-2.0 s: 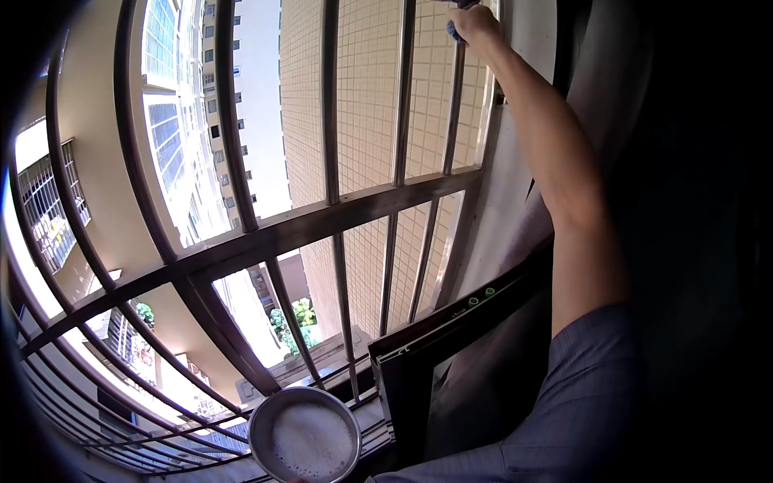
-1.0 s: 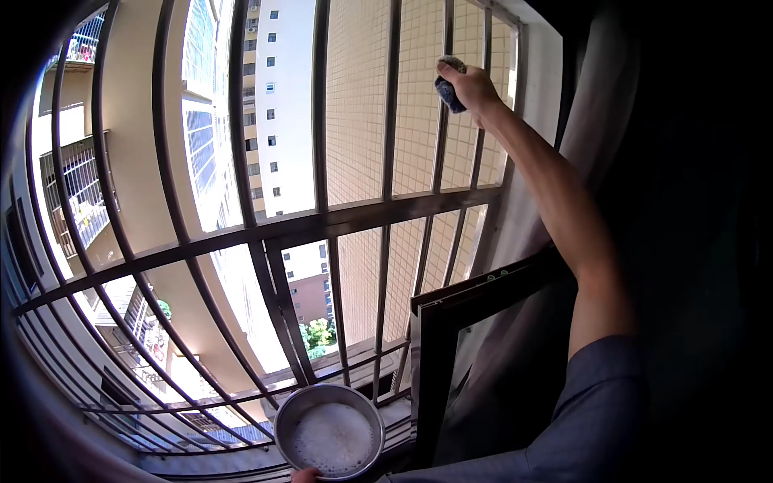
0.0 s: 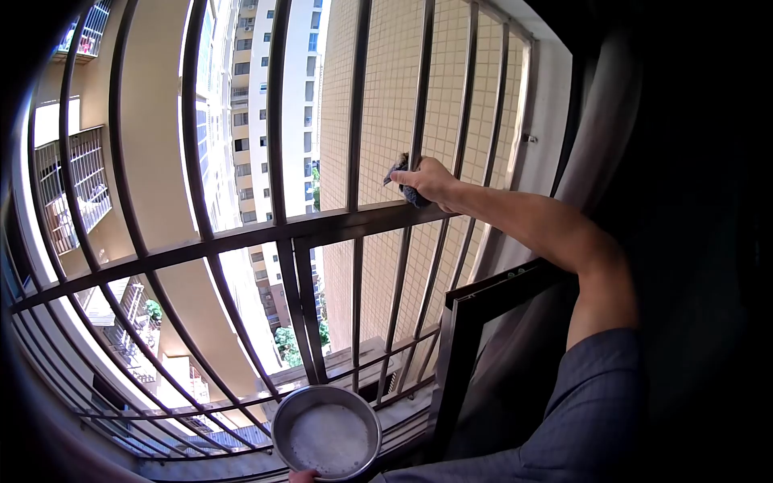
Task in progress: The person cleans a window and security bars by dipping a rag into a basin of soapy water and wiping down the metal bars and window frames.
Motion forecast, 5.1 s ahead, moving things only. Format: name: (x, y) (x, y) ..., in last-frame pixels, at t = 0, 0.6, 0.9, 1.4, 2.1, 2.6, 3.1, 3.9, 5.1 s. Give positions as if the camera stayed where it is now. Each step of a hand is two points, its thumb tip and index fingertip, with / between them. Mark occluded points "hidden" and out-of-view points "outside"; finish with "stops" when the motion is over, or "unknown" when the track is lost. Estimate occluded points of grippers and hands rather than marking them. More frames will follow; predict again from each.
round metal basin: (326, 432) (335, 428) (336, 431) (333, 431) (325, 429) (320, 440) (304, 444) (287, 448) (265, 457)
gray cleaning rag: (409, 184) (396, 114) (379, 182) (349, 175) outside (362, 158) (272, 141) (271, 130) (209, 0)
left hand: (317, 468)/(316, 463) (326, 468)/(318, 455) (324, 471)/(319, 458) (322, 470)/(317, 461) (311, 465)/(314, 461) (304, 475)/(302, 465) (289, 481)/(287, 470) (273, 482)/(272, 470) outside/(259, 476)
right hand: (392, 173)/(401, 175) (386, 99)/(405, 95) (369, 158)/(388, 173) (336, 147)/(347, 148) outside (341, 188)/(348, 184) (255, 100)/(280, 99) (260, 101)/(265, 108) outside

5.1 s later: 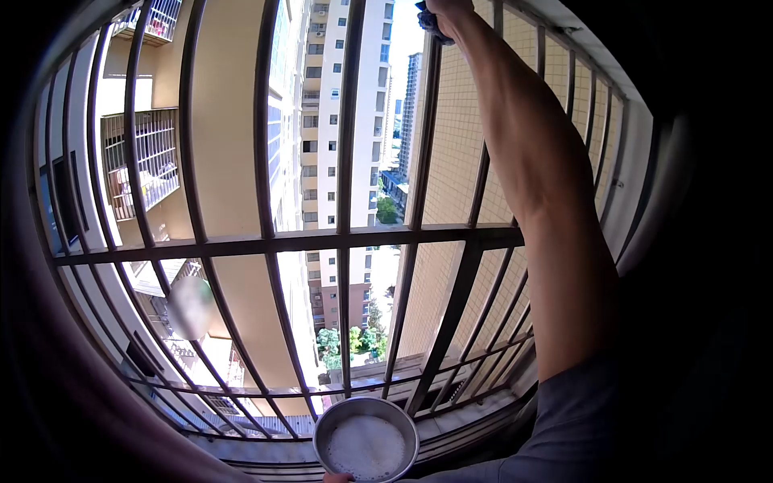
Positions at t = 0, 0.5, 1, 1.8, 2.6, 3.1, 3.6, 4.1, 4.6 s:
round metal basin: (366, 441) (354, 446) (349, 443) (361, 452) (371, 442) (377, 448) (357, 451) (312, 443) (308, 432)
gray cleaning rag: (431, 22) (419, 169) (435, 94) (496, 216) (562, 205) (511, 244) (382, 173) (352, 213) (349, 11)
left hand: (353, 470)/(352, 460) (343, 475)/(344, 466) (336, 481)/(330, 468) outside/(339, 472) (352, 476)/(348, 461) (363, 482)/(357, 469) outside/(339, 474) (292, 475)/(291, 463) (287, 464)/(294, 459)
right hand: outside/(419, 2) (402, 127)/(411, 127) (417, 67)/(417, 76) (469, 215)/(475, 210) (552, 187)/(551, 191) (503, 236)/(511, 231) (382, 175)/(390, 154) (331, 228)/(353, 236) (338, 16)/(355, 19)

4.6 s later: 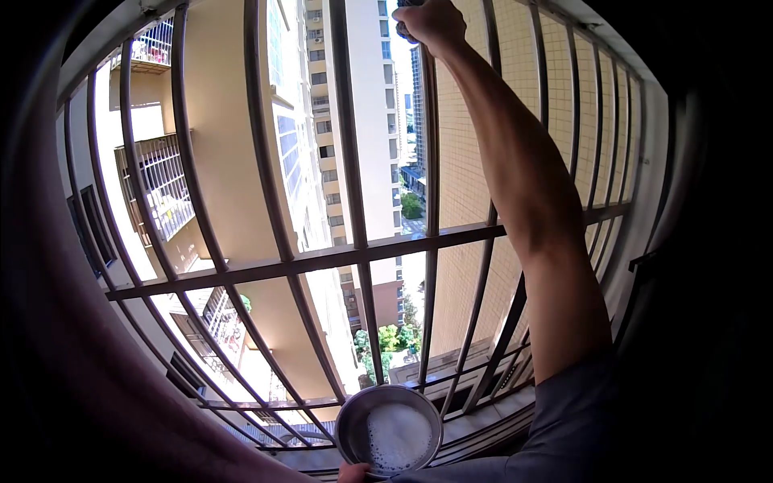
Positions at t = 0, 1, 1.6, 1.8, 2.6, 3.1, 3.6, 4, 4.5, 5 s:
round metal basin: (389, 431) hidden (376, 439) (357, 438) (310, 445) (297, 446) (292, 444) (287, 446) (270, 439) (253, 445)
gray cleaning rag: (409, 21) hidden (391, 220) (337, 160) (351, 215) (267, 231) (239, 19) (273, 226) (213, 254) (179, 68)

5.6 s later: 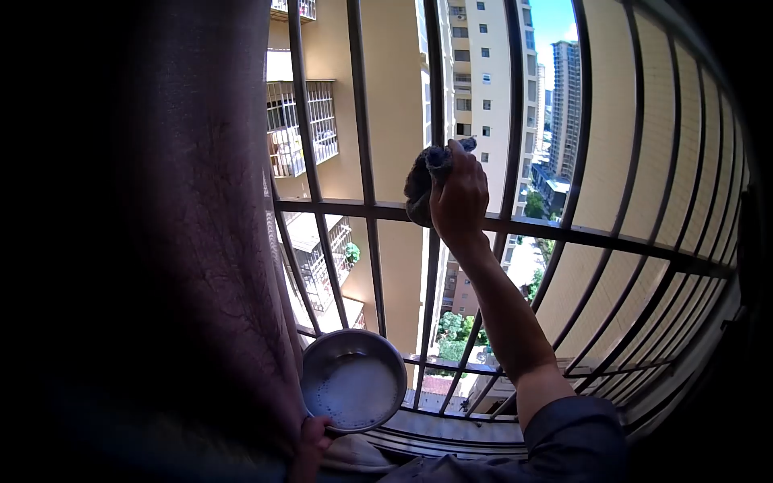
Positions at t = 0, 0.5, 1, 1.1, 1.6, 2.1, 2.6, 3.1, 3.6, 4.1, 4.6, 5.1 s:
round metal basin: (353, 380) (347, 382) (338, 380) (337, 380) (334, 380) (333, 383) (331, 384) (325, 388) stops
gray cleaning rag: (429, 180) (345, 61) (356, 172) (355, 186) (296, 147) (285, 72) (248, 116) (282, 186) (294, 216) (356, 323) (388, 329) (444, 384)
left hand: (330, 421)/(331, 416) (326, 423)/(329, 417) (319, 419)/(315, 415) (317, 419)/(314, 415) (314, 420)/(310, 418) (315, 423)/(311, 419) (313, 424)/(307, 425) (311, 426)/(310, 416) stops
right hand: (431, 166)/(448, 147) (342, 20)/(360, 18) (354, 141)/(372, 131) (361, 165)/(376, 152) (294, 115)/(308, 111) (292, 30)/(299, 26) (250, 84)/(254, 71) (273, 204)/(278, 182) (309, 234)/(312, 223) (363, 334)/(364, 331) (398, 348)/(395, 342) (449, 383)/(444, 372)

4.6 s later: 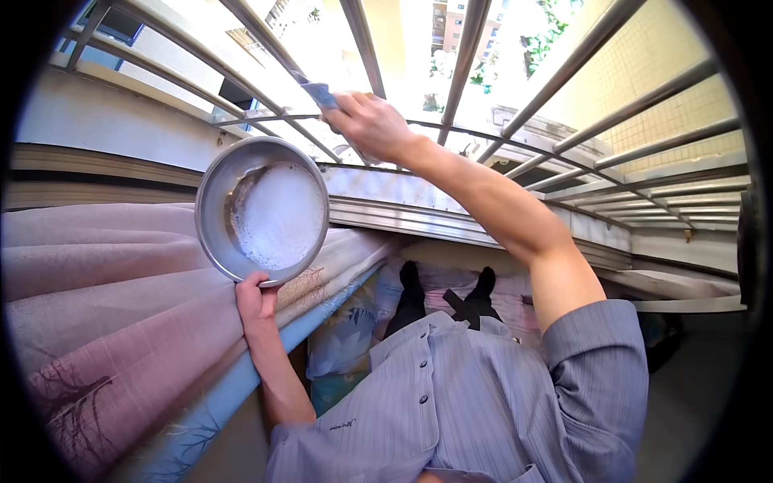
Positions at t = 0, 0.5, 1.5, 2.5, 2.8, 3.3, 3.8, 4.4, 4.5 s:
round metal basin: (262, 211) (266, 211) (389, 223) (500, 262) (520, 259) (541, 264) (547, 268) (524, 258) (525, 259)
gray cleaning rag: (324, 100) (432, 160) (562, 260) (533, 218) (597, 232) (629, 232) (616, 237) (562, 223) (581, 226)
left hand: (264, 274)/(261, 258) (265, 272)/(261, 258) (365, 278)/(363, 257) (489, 298)/(486, 280) (507, 292)/(504, 274) (528, 286)/(526, 271) (534, 285)/(531, 272) (508, 280)/(506, 264) (509, 280)/(506, 264)
right hand: (346, 129)/(340, 118) (440, 160)/(431, 141) (572, 254)/(571, 249) (537, 221)/(533, 220) (606, 227)/(605, 230) (626, 233)/(631, 231) (611, 238)/(610, 238) (570, 222)/(563, 217) (588, 226)/(582, 219)

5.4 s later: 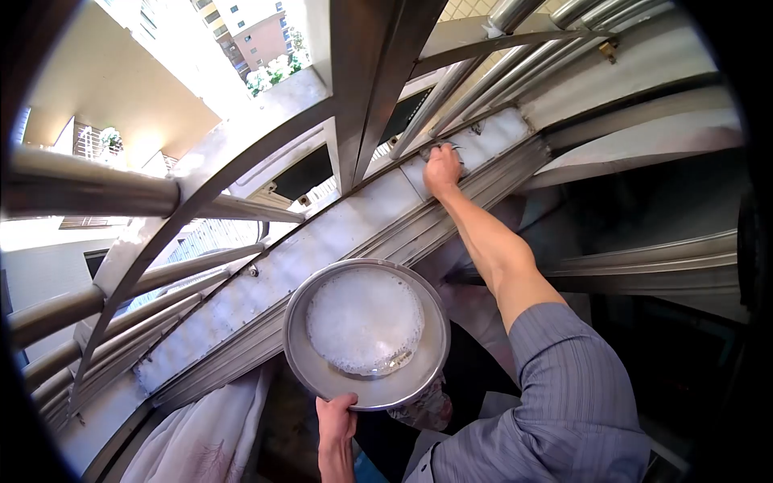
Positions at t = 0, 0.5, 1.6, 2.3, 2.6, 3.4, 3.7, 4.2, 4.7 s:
round metal basin: (366, 334) (316, 370) (211, 383) (196, 408) (195, 406) (201, 407) (200, 409) (197, 416) (195, 423)
gray cleaning rag: (442, 155) (335, 230) (341, 221) (256, 286) (255, 277) (213, 308) (217, 314) (214, 318) (219, 299)
left hand: (355, 396)/(345, 371) (317, 430)/(304, 406) (237, 433)/(226, 417) (222, 450)/(213, 434) (217, 447)/(210, 432) (223, 449)/(214, 434) (223, 450)/(215, 434) (221, 453)/(213, 439) (220, 458)/(215, 446)
right hand: (430, 160)/(430, 159) (349, 214)/(337, 207) (345, 226)/(337, 218) (260, 279)/(254, 269) (259, 273)/(256, 268) (217, 311)/(218, 305) (226, 306)/(212, 302) (225, 327)/(222, 319) (223, 302)/(220, 294)

